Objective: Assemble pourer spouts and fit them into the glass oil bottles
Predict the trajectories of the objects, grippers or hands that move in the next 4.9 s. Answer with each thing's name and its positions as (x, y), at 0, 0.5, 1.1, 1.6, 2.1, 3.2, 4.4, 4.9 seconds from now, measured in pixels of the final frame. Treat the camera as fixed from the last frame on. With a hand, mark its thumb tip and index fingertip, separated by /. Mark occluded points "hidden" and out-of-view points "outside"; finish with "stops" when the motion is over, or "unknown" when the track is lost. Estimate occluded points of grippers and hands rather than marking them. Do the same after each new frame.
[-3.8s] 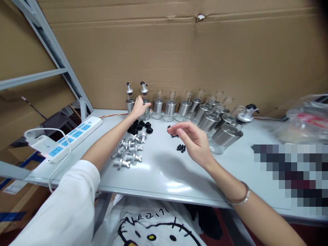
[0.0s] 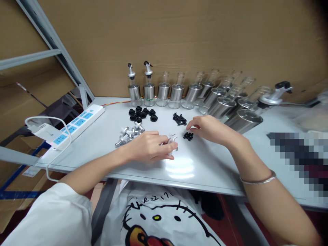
small black spout tip: hidden hidden (190, 134) (182, 133) (181, 136) (181, 137) (184, 140) hidden
left hand: (175, 157)/(175, 147) (175, 158)/(176, 148) (174, 157)/(177, 148) (175, 158)/(178, 149) (174, 158)/(179, 149) (175, 157)/(178, 148) (176, 160)/(182, 150) (175, 159)/(178, 147)
right hand: (194, 128)/(187, 131) (196, 133)/(191, 133) (191, 135)/(192, 135) (181, 138)/(182, 133) (181, 141)/(181, 133) (178, 128)/(182, 140) (182, 141)/(174, 140) (176, 140)/(171, 140)

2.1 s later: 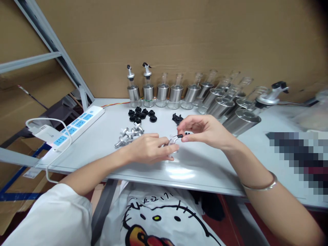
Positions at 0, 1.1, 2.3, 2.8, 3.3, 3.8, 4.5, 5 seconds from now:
silver spout body: (173, 140) (174, 140) (175, 143) (173, 141) (175, 141) (176, 132) (177, 131) (181, 126)
black ribbed stopper: hidden hidden hidden hidden hidden (132, 117) (131, 117) (168, 134)
left hand: (173, 158)/(178, 149) (173, 158)/(177, 149) (174, 160)/(180, 151) (174, 160)/(177, 147) (171, 152)/(172, 139) (131, 111)/(128, 119) (130, 112)/(128, 118) (160, 133)/(157, 138)
right hand: (180, 142)/(180, 134) (176, 128)/(181, 140) (181, 141)/(172, 141) (174, 140)/(170, 140) (171, 136)/(173, 138) (175, 125)/(175, 130) (176, 125)/(176, 128) (181, 115)/(179, 123)

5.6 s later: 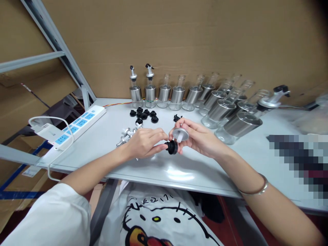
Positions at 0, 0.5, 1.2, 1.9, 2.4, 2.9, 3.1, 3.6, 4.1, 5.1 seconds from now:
silver spout body: (180, 135) (182, 132) (176, 132) (174, 130) (175, 133) (174, 135) (174, 136) (173, 136) (174, 138) (169, 133)
black ribbed stopper: (172, 147) (170, 143) (167, 135) (165, 131) (167, 135) (166, 136) stops
left hand: (167, 147)/(167, 141) (167, 146)/(170, 140) (168, 141)/(163, 134) (167, 138)/(161, 132) (168, 141)/(164, 134) (167, 141)/(163, 136) (169, 142)/(164, 136) (168, 141)/(163, 137) (170, 146)/(162, 141) (166, 141)/(161, 135)
right hand: (180, 125)/(179, 130) (183, 121)/(181, 127) (177, 128)/(178, 129) (173, 133)/(176, 129) (175, 133)/(176, 133) (174, 139)/(177, 135) (174, 138)/(179, 137) (174, 136)/(178, 139) (173, 135)/(177, 139) (171, 140)/(166, 133)

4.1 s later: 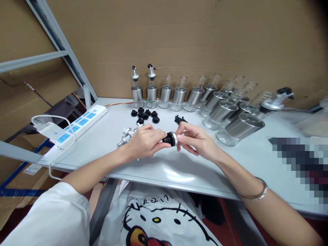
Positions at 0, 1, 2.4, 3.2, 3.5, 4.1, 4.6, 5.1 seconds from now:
silver spout body: (175, 139) (170, 133) (169, 138) (174, 133) (173, 138) (171, 140) stops
left hand: (172, 147)/(163, 142) (167, 141)/(162, 135) (166, 148)/(164, 139) (172, 143)/(169, 133) (170, 147)/(167, 136) (169, 150)/(165, 140) (171, 150)/(167, 138) (172, 151)/(170, 135)
right hand: (174, 135)/(178, 140) (173, 140)/(168, 134) (167, 149)/(169, 141) (175, 143)/(175, 136) (175, 146)/(175, 140) (176, 150)/(174, 144) (175, 150)/(175, 144) (172, 152)/(175, 143)

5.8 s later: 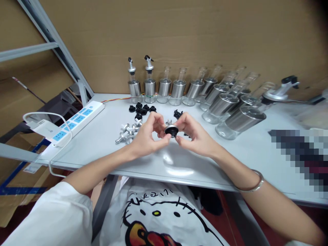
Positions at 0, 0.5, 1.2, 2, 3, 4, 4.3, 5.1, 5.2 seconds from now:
black flip lever cap: hidden hidden hidden (183, 117) (175, 114) (172, 119) stops
left hand: (170, 138)/(161, 127) (172, 135)/(173, 125) (172, 138)/(175, 127) (172, 140)/(177, 132) (171, 137)/(170, 108) (168, 137)/(171, 107) (169, 138)/(172, 109) (173, 140)/(172, 116) (172, 140)/(172, 117)
right hand: (172, 141)/(179, 130) (171, 132)/(177, 128) (196, 113)/(192, 115) (187, 117)/(184, 118) (182, 117)/(182, 120) (178, 123)/(178, 128) (179, 123)/(178, 128) (170, 136)/(177, 129) (170, 136)/(178, 131)

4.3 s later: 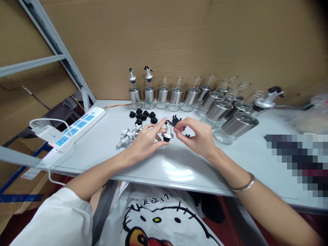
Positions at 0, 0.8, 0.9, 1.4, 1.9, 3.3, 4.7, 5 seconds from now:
silver spout body: (168, 133) (169, 133) (169, 133) (167, 131) (168, 130) (196, 121) hidden (198, 124)
black ribbed stopper: (166, 139) (168, 141) (168, 141) (167, 139) (166, 138) (199, 121) hidden (198, 135)
black flip lever cap: (170, 124) (170, 124) (170, 124) (168, 122) (169, 122) hidden hidden (195, 109)
glass oil bottle with steel sleeve: (163, 95) (163, 95) (163, 95) (163, 95) (163, 95) (163, 96) (179, 150) (180, 150)
left hand: (168, 143)/(170, 115) (171, 144)/(170, 122) (171, 144)/(170, 122) (170, 144)/(168, 119) (169, 141)/(168, 120) (166, 94)/(170, 76) (179, 164)/(184, 159) (185, 169)/(193, 161)
right hand: (177, 128)/(176, 133) (168, 141)/(176, 134) (169, 140)/(177, 136) (169, 137)/(175, 139) (167, 137)/(176, 136) (187, 124)/(186, 126) unknown

